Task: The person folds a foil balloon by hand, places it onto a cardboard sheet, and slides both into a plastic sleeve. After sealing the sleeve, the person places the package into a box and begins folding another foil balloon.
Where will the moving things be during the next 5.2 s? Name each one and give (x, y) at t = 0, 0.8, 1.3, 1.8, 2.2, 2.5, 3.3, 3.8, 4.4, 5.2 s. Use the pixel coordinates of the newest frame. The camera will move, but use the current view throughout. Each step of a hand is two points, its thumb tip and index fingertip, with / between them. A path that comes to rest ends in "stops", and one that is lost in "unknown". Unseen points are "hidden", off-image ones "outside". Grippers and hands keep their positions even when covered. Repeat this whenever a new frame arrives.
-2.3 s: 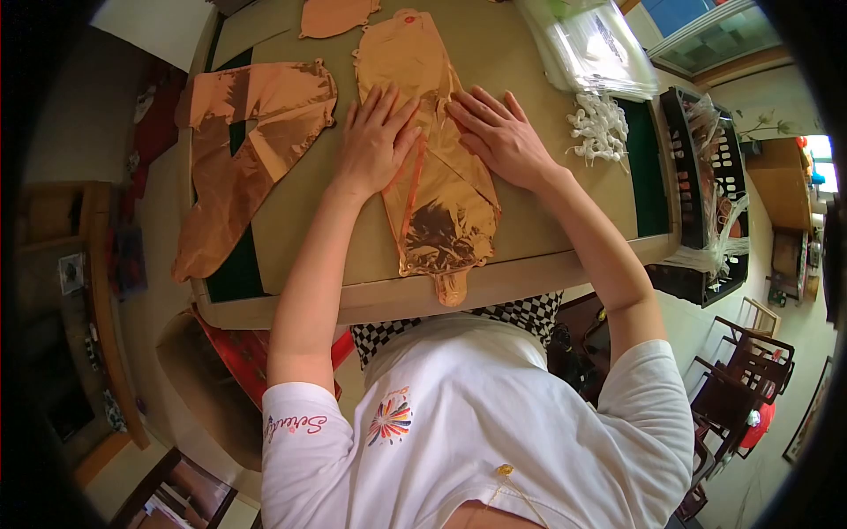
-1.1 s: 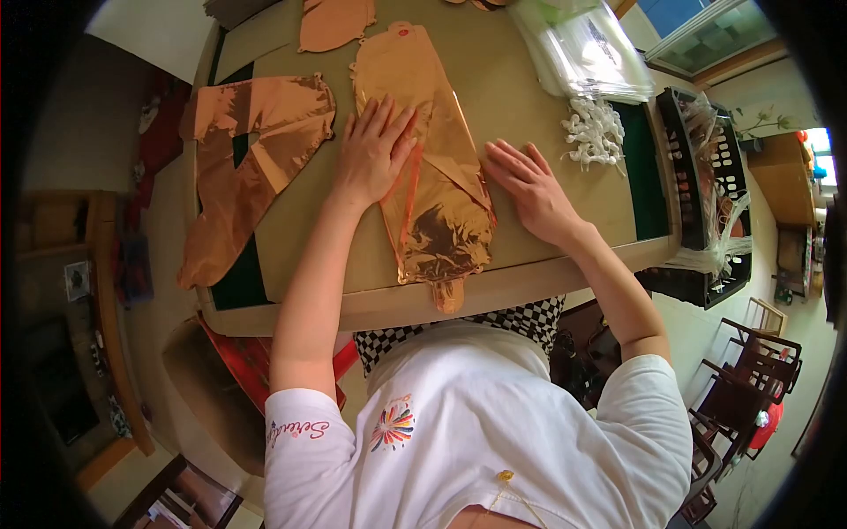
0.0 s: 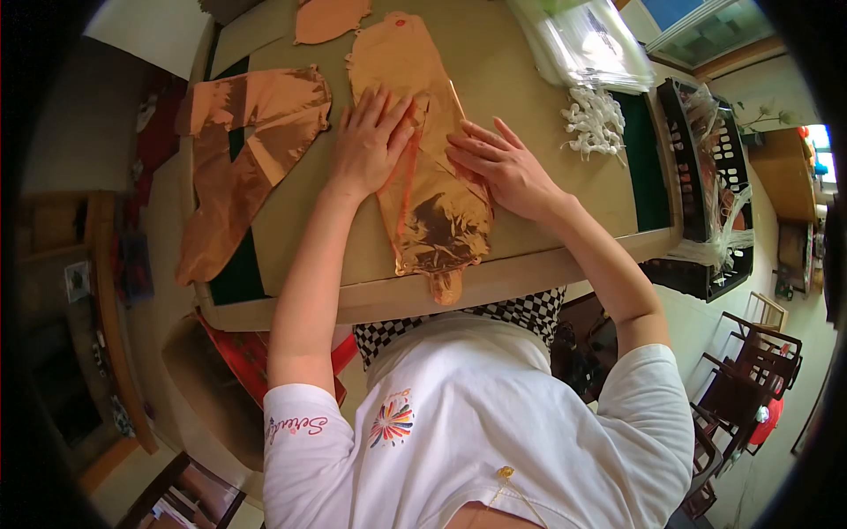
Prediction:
long rose-gold foil balloon: (423, 148) (426, 150) (426, 151) (429, 150) (426, 145) (426, 145) (426, 145) (426, 145) (426, 145) (413, 69)
cardboard sheet with hang slot: (253, 30) (253, 30) (253, 30) (253, 30) (253, 30) (257, 28) (247, 29) (389, 139) (412, 171) (427, 165)
left hand: (409, 128)/(406, 96) (411, 132)/(407, 99) (411, 132)/(408, 100) (410, 133)/(404, 101) (281, 59)/(281, 38) (244, 57)/(246, 43) (216, 25)/(218, 18) (407, 186)/(411, 156) (397, 189)/(387, 154) (421, 204)/(418, 166)
right hand: (477, 173)/(453, 150) (480, 205)/(469, 153) (475, 147)/(469, 105) (449, 112)/(442, 82) (476, 88)/(474, 65) (475, 89)/(472, 64) (475, 89)/(471, 68) (452, 105)/(461, 73) (452, 163)/(445, 127) (453, 72)/(443, 68)

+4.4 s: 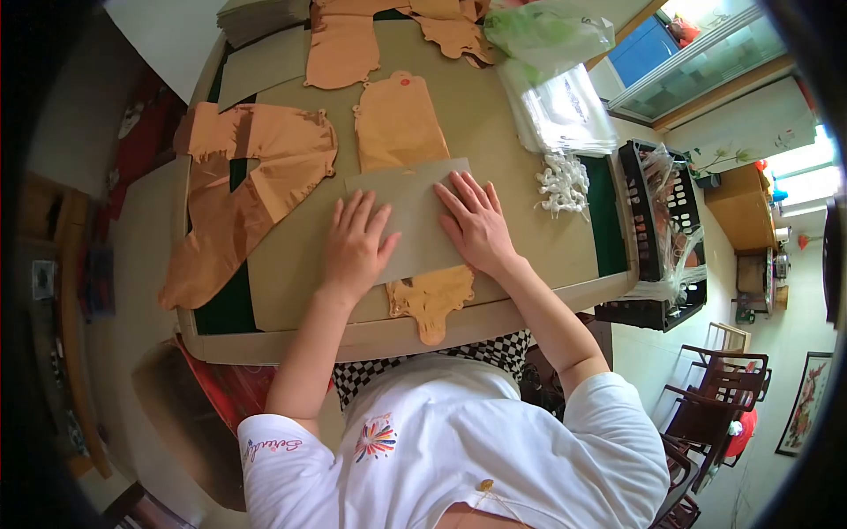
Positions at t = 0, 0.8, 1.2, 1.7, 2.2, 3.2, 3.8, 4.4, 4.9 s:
long rose-gold foil balloon: (402, 135) (405, 128) (423, 242) (424, 240) (431, 246) (430, 233) (437, 199) (436, 203) (434, 167)
cardboard sheet with hang slot: (410, 222) (423, 218) (476, 240) (477, 244) (481, 250) (473, 218) (484, 195) (559, 235) (442, 261)
left hand: (394, 238)/(389, 205) (415, 253)/(416, 218) (413, 255)/(416, 216) (372, 231)/(368, 196) (415, 213)/(396, 169) (415, 215)/(396, 172) (419, 175)/(399, 140) stops
right hand: (444, 218)/(441, 185) (456, 138)/(448, 134) (418, 170)/(406, 154) (421, 197)/(409, 174) (422, 199)/(407, 172) (468, 169)/(470, 164) (492, 160)/(499, 145) (616, 210)/(622, 177) (446, 247)/(435, 220)

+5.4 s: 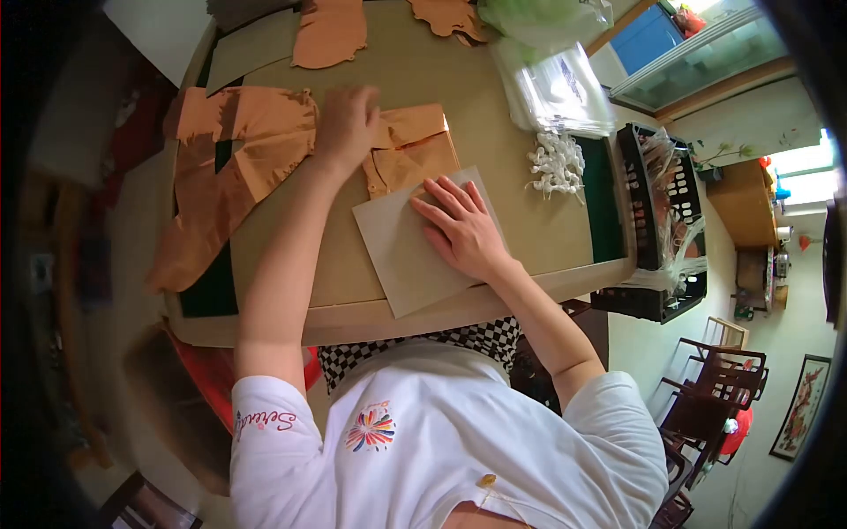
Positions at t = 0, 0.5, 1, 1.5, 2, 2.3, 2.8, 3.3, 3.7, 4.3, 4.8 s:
long rose-gold foil balloon: (412, 148) (406, 142) (409, 147) (406, 146) (406, 143) (402, 135) (399, 125) (398, 120) (421, 182) (422, 204) (413, 211)
cardboard sheet with hang slot: (423, 243) (425, 248) (418, 249) (426, 247) (426, 248) (426, 241) (420, 226) (424, 224) (418, 235) (435, 262) (435, 262)
left hand: (374, 109)/(372, 92) (397, 188)/(411, 170) (360, 102)/(352, 97) (362, 96)/(368, 115) (383, 165)/(378, 168) (379, 158)/(377, 158) (374, 144)/(374, 145) (372, 148)/(372, 146) (384, 190)/(388, 181) (372, 200)/(383, 189) (341, 192)/(346, 156)
right hand: (429, 229)/(417, 200) (432, 230)/(419, 203) (422, 218)/(412, 193) (422, 219)/(414, 195) (424, 221)/(414, 194) (425, 234)/(415, 201) (415, 220)/(409, 186) (412, 217)/(409, 183) (411, 218)/(408, 188) (470, 165)/(463, 137) (433, 205)/(419, 169)

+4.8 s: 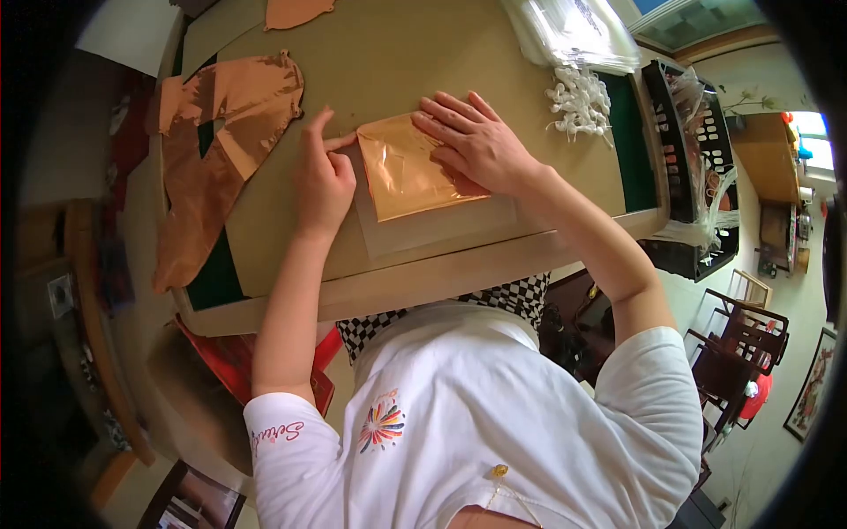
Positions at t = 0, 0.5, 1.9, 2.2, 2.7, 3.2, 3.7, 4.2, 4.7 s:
cardboard sheet with hang slot: (437, 227) (437, 227) (437, 227) (467, 223) (451, 220) (451, 220) (471, 214) (525, 177) (500, 75)
left hand: (333, 153)/(331, 113) (414, 146)/(393, 111) (415, 168)/(392, 119) (420, 170)/(393, 118) (414, 173)/(385, 123) stops
right hand: (440, 156)/(419, 116) (439, 154)/(421, 117) (436, 147)/(428, 107) (489, 108)/(486, 99) (417, 142)/(408, 114) (459, 144)/(470, 98) (466, 111)/(461, 88) (528, 111)/(527, 108) (517, 18)/(516, 12)

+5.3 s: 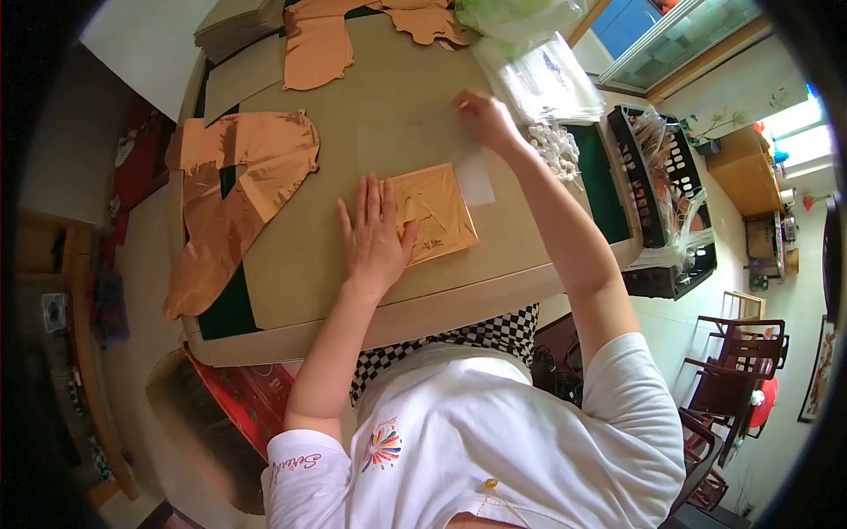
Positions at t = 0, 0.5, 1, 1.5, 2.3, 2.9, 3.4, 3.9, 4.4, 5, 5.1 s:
cardboard sheet with hang slot: (421, 145) (408, 162) (396, 264) stops
left hand: (411, 221)/(385, 181) (407, 216)/(374, 182) (384, 210)/(356, 174) (423, 214)/(396, 175) (361, 224)/(353, 196) (368, 194)/(364, 182) (371, 191)/(365, 183) (402, 231)/(387, 189) (389, 251)/(389, 211) (382, 228)/(394, 193) (379, 228)/(394, 193)
right hand: (466, 109)/(455, 102) (450, 147)/(446, 136) (421, 201)/(414, 171) (425, 200)/(420, 164) (426, 198)/(429, 158) (424, 201)/(420, 164) (421, 204)/(419, 165) (424, 204)/(420, 168) (415, 218)/(401, 188) stops

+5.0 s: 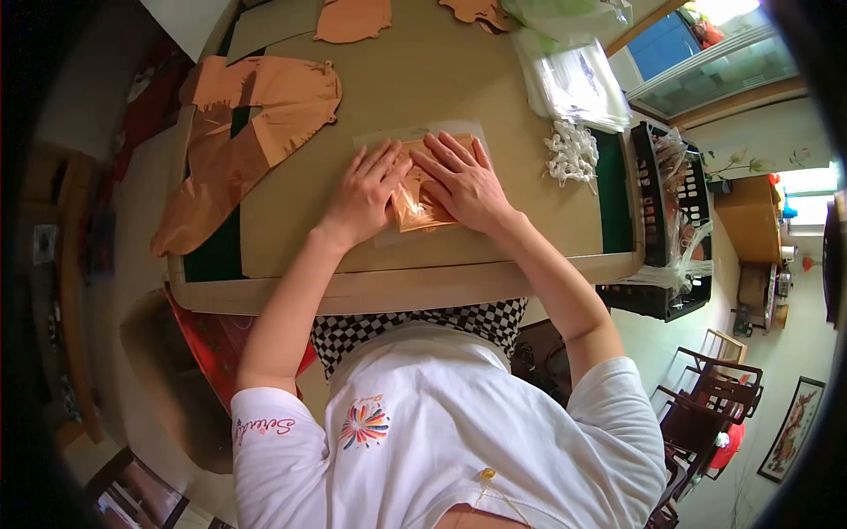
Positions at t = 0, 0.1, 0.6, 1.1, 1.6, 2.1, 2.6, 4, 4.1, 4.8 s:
long rose-gold foil balloon: (426, 185) (425, 184) (429, 169) (432, 171) (430, 172) (428, 173) (425, 165) (429, 158) stops
left hand: (390, 191)/(409, 158) (388, 190)/(409, 158) (393, 172)/(404, 155) (393, 169)/(403, 150) unknown
right hand: (426, 186)/(416, 152) (428, 184)/(415, 151) (481, 250)/(460, 232) (464, 236)/(438, 218) (470, 255)/(439, 239) (458, 247)/(436, 226) (445, 194)/(436, 168) (416, 200)/(416, 163) (419, 201)/(418, 165) (410, 205)/(404, 180)

